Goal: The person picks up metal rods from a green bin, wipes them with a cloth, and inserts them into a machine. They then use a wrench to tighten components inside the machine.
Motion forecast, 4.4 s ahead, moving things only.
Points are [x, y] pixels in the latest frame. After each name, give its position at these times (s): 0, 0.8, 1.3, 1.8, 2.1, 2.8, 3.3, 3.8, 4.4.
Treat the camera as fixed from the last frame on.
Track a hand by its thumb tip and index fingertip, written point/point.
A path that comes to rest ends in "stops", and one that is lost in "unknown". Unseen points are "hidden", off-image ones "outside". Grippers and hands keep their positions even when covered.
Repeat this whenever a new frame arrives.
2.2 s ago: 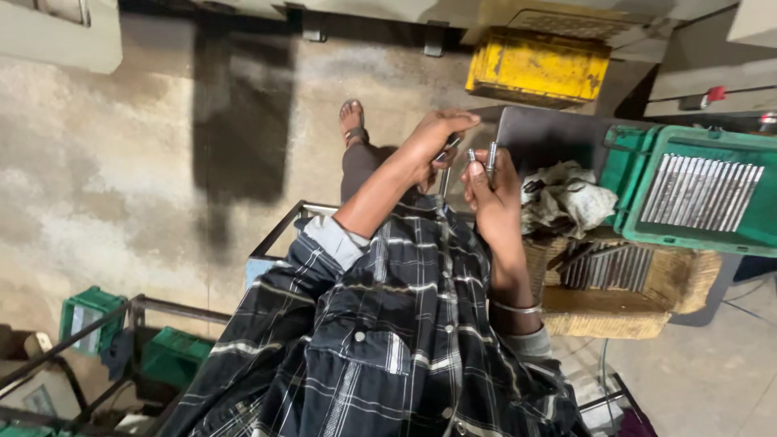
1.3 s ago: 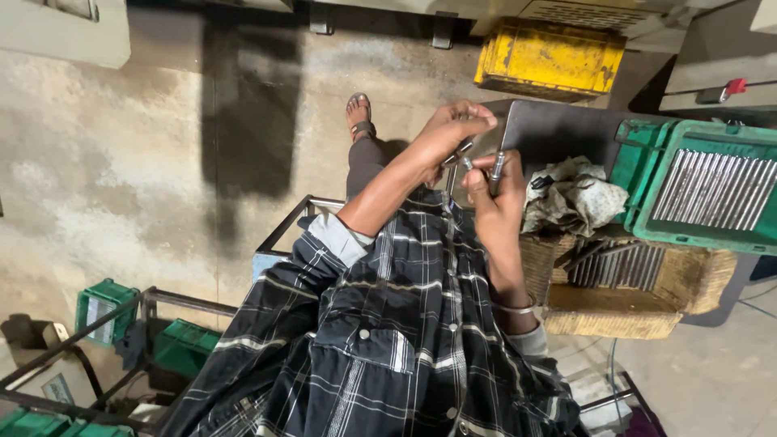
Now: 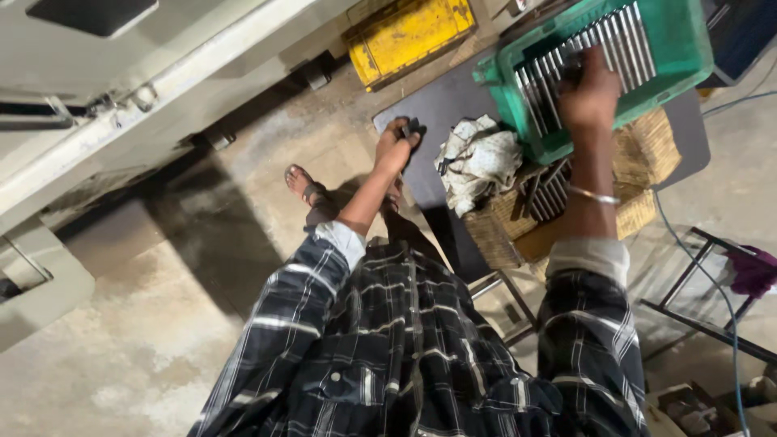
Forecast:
dirty white cloth: [478, 163] [478, 163] [478, 163] [478, 163] [478, 163] [460, 148] [253, 264] [118, 378] outside
pair of shiny machined rods: [573, 70] [553, 61] [545, 61] [541, 68] [539, 78] [539, 78] hidden hidden hidden
small flat metal gauge: [408, 130] [418, 116] [418, 116] [418, 116] [418, 116] [418, 116] hidden hidden hidden
left hand: [415, 138]/[404, 124] [406, 133]/[405, 131] [399, 140]/[402, 141] [388, 148]/[393, 148] [352, 163]/[358, 160] [352, 163]/[364, 166] [260, 193]/[279, 156] [162, 317]/[162, 275] outside/[25, 410]
right hand: [569, 80]/[575, 55] [551, 77]/[557, 62] [543, 55]/[543, 41] [550, 44]/[549, 36] [554, 47]/[550, 38] [475, 137]/[479, 126] [239, 304]/[223, 231] [110, 351]/[109, 295] outside/[57, 417]

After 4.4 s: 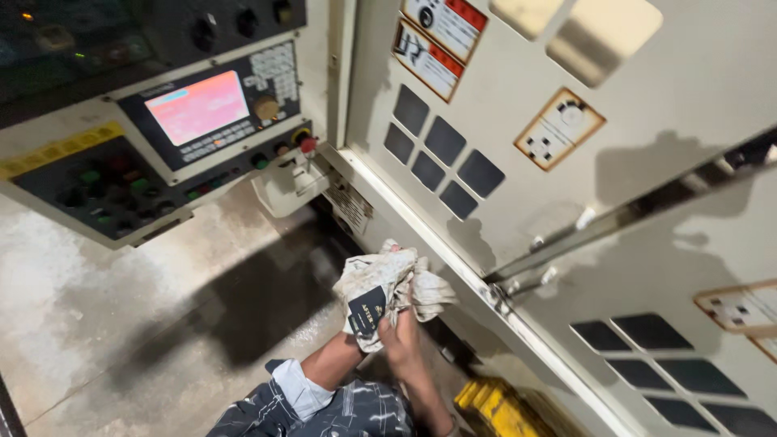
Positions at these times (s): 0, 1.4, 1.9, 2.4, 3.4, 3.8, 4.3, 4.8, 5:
dirty white cloth: [386, 291] [405, 285] [405, 285] [405, 282] [402, 286] [432, 281] [500, 343] outside outside
left hand: [389, 259]/[410, 253] [383, 269]/[389, 250] unknown
right hand: [382, 321]/[404, 273] [427, 280]/[414, 271] [424, 279]/[412, 266] [421, 276]/[407, 266] [389, 309]/[389, 286] [438, 307]/[450, 303] [491, 341]/[517, 339] outside outside

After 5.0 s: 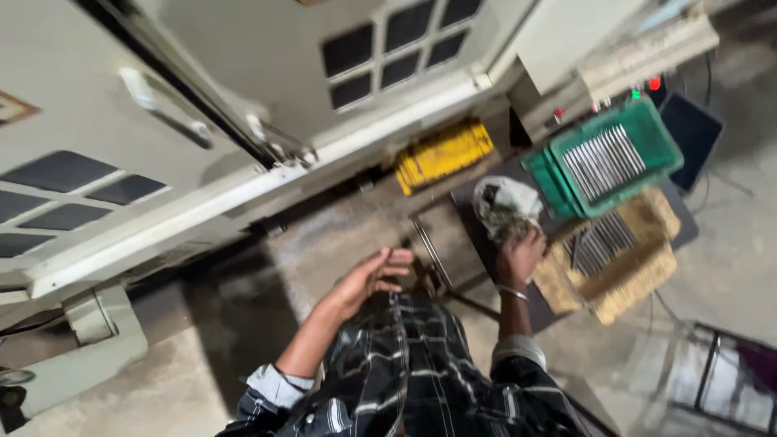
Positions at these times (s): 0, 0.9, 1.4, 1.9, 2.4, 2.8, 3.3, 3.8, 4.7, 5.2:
dirty white cloth: [506, 208] [539, 170] stops
dark steel rod: hidden [548, 232] [543, 255] [543, 248] [548, 247] [544, 247] [561, 225] [536, 195] [492, 204] [480, 211]
dark steel rod: hidden [568, 220] [568, 220] [578, 213] [563, 246] [549, 249] [568, 226] [544, 192] [508, 198] [487, 208]
left hand: [386, 249]/[410, 255] [538, 232]/[533, 245] [548, 237]/[540, 238] [558, 225]/[555, 247] [557, 220]/[562, 244] [563, 228]/[561, 246] [573, 195]/[578, 214] [527, 159]/[550, 168] [487, 177]/[504, 182] [471, 174]/[482, 181]
right hand: [510, 230]/[528, 223] [543, 242]/[556, 243] [549, 253]/[552, 254] [570, 214]/[584, 215] [572, 248]/[583, 247] [571, 259]/[581, 258] [584, 253]/[576, 250] [555, 236]/[548, 229] [532, 229]/[542, 223] [505, 227]/[506, 226]

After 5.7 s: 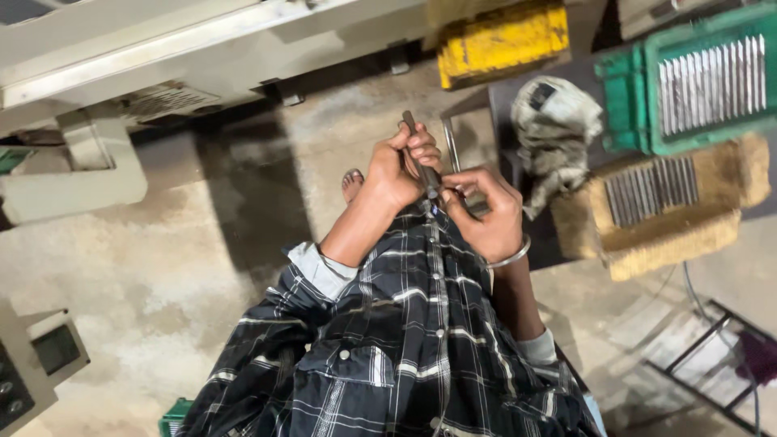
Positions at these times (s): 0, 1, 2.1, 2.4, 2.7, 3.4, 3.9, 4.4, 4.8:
dark steel rod: [415, 164] [361, 136] [314, 129] [317, 131] [310, 138] [319, 158] [321, 156] [312, 145] [312, 146]
dark steel rod: [422, 154] [374, 109] [335, 110] [338, 109] [335, 114] [356, 134] [354, 136] [338, 131] [338, 126]
left hand: [408, 121]/[417, 129] [350, 98]/[370, 89] [310, 113]/[322, 81] [315, 108]/[326, 82] [318, 116]/[323, 94] [341, 136]/[339, 118] [338, 140]/[343, 121] [335, 129]/[334, 111] [323, 123]/[324, 105]
right hand: [450, 192]/[452, 179] [426, 131]/[427, 128] [391, 149]/[394, 138] [393, 137]/[402, 120] [398, 136]/[401, 125] [405, 136]/[406, 130] [400, 144]/[406, 133] [436, 116]/[436, 125] [400, 148]/[401, 134]

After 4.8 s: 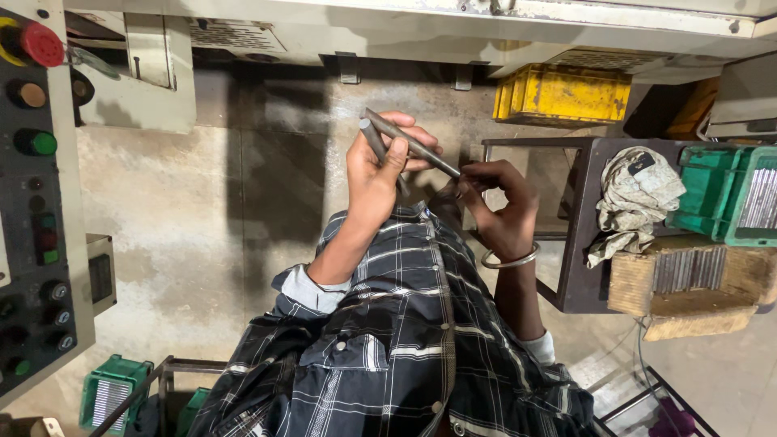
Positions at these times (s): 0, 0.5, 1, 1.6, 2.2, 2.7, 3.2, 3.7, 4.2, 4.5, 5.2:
dark steel rod: [382, 154] [382, 153] [382, 152] [390, 161] [409, 171] [415, 176] [402, 174] [406, 172] [407, 163] [402, 155] [401, 154]
dark steel rod: [413, 143] [414, 145] [411, 145] [419, 148] [434, 159] [538, 165] [453, 191] [453, 187] stops
left hand: [404, 137]/[408, 120] [403, 137]/[409, 121] [401, 135]/[408, 121] [401, 131]/[413, 124] [418, 138]/[436, 136] [419, 140]/[438, 142] [400, 138]/[405, 145] [403, 140]/[406, 143] [406, 129]/[402, 120] [401, 128]/[399, 119] [399, 127]/[395, 118]
right hand: [462, 183]/[469, 170] [460, 181]/[467, 171] [458, 186]/[464, 177] [494, 168]/[491, 183] [451, 200]/[454, 174] [570, 160]/[567, 161] [494, 171]/[484, 170] [492, 168]/[483, 167] [498, 173]/[490, 172] [483, 175]/[484, 173] [459, 183]/[483, 162]

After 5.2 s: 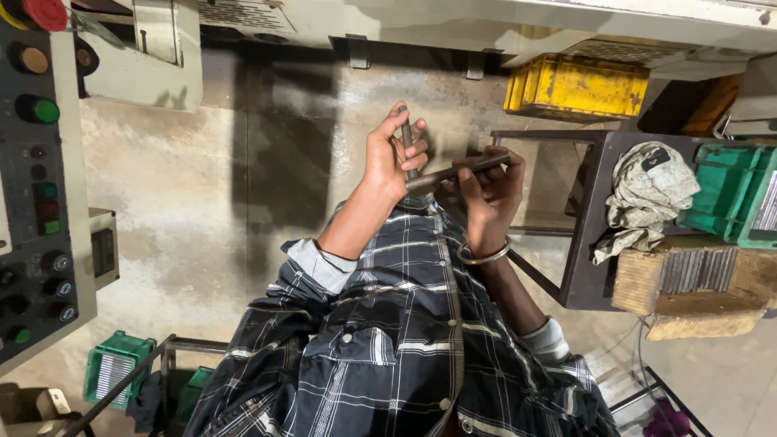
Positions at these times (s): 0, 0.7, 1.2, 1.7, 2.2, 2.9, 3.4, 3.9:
dark steel rod: [407, 142] [405, 138] [401, 140] [403, 146] [426, 172] [489, 167] [510, 176] [519, 181]
dark steel rod: [458, 171] [460, 170] [465, 170] [465, 173] [490, 198] [559, 206] [576, 219] [583, 211]
left hand: [404, 114]/[401, 105] [405, 116]/[397, 94] [400, 118]/[391, 100] [403, 124]/[394, 106] [435, 147]/[432, 128] [506, 139]/[502, 130] [531, 150]/[526, 143] [539, 153]/[533, 146]
right hand: [465, 171]/[490, 150] [464, 172]/[492, 150] [471, 170]/[498, 148] [474, 173]/[513, 139] [507, 193]/[519, 168] [576, 207]/[590, 178] [597, 216]/[609, 188] [591, 215]/[597, 185]

